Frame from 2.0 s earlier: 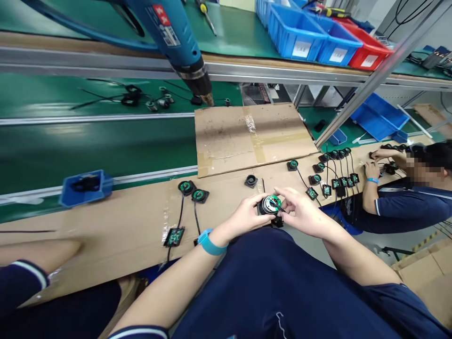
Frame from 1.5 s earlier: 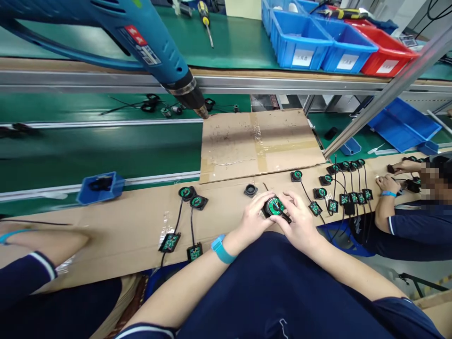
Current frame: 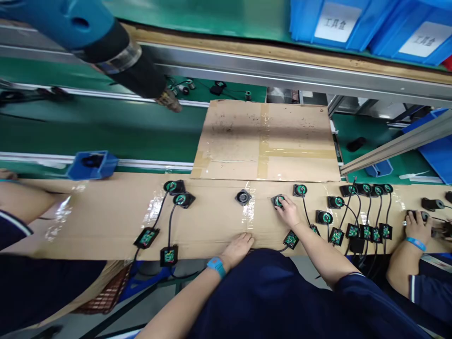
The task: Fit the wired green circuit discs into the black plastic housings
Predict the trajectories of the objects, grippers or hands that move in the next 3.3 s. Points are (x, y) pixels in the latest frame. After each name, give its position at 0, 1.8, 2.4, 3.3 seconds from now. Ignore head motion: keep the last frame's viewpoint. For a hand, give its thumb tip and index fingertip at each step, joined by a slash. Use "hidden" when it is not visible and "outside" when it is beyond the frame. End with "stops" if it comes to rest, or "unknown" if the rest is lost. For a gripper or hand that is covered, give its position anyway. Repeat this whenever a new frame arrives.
left hand: (249, 246)/(253, 246) outside outside outside

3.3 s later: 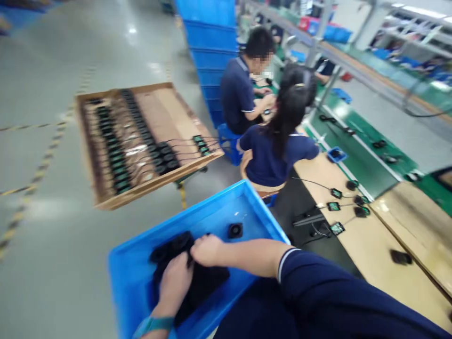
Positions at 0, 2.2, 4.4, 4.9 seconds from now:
left hand: (192, 258)/(193, 262) (208, 237)/(205, 244) (222, 252)/(217, 251) unknown
right hand: (199, 252)/(203, 252) (214, 250)/(214, 251) (274, 228)/(276, 233) unknown

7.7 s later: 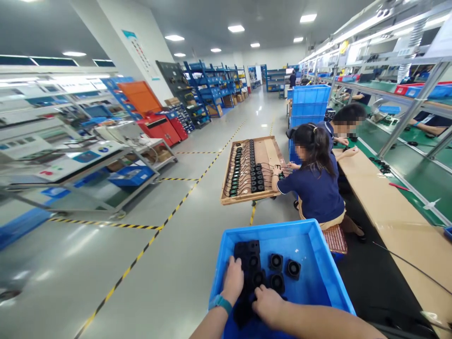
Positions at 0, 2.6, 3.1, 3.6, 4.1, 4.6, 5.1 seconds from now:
right hand: (260, 319)/(259, 312) outside unknown

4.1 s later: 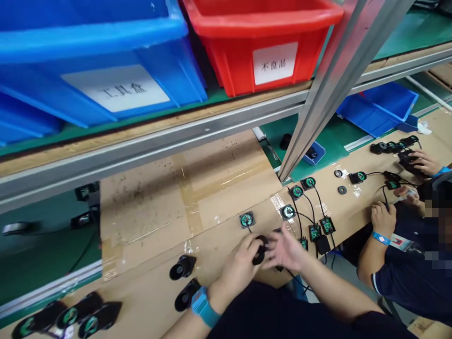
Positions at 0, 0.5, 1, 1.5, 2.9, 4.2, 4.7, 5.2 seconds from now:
black plastic housing: (188, 295) (188, 295) (188, 295) (189, 287) hidden (193, 284) stops
stack of black rings: (259, 250) (293, 235) (321, 154) hidden hidden hidden hidden hidden
bunch of black plastic housings: hidden hidden hidden hidden outside outside (199, 275) (192, 275)
left hand: (261, 255)/(263, 247) (298, 277)/(296, 239) (194, 309)/(194, 299) (192, 293)/(178, 285) outside unknown
right hand: (284, 218)/(269, 230) (293, 221)/(282, 224) (333, 147)/(327, 151) (265, 209)/(270, 203) outside outside (198, 281)/(202, 273) outside

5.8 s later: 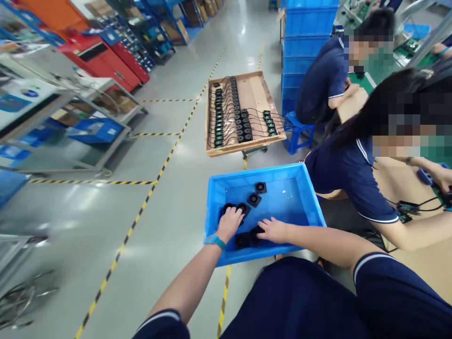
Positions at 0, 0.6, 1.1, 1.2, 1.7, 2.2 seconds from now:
pair of black plastic housings: (235, 211) (244, 213) (432, 262) (443, 278) outside outside
black plastic housing: (258, 234) (277, 211) outside outside (448, 325) outside
left hand: (243, 214)/(242, 214) (245, 221)/(247, 217) (425, 272)/(420, 269) (437, 285)/(428, 280) (445, 296)/outside (339, 225)/(329, 213)
right hand: (265, 235)/(258, 236) (284, 220)/(285, 217) outside outside outside outside

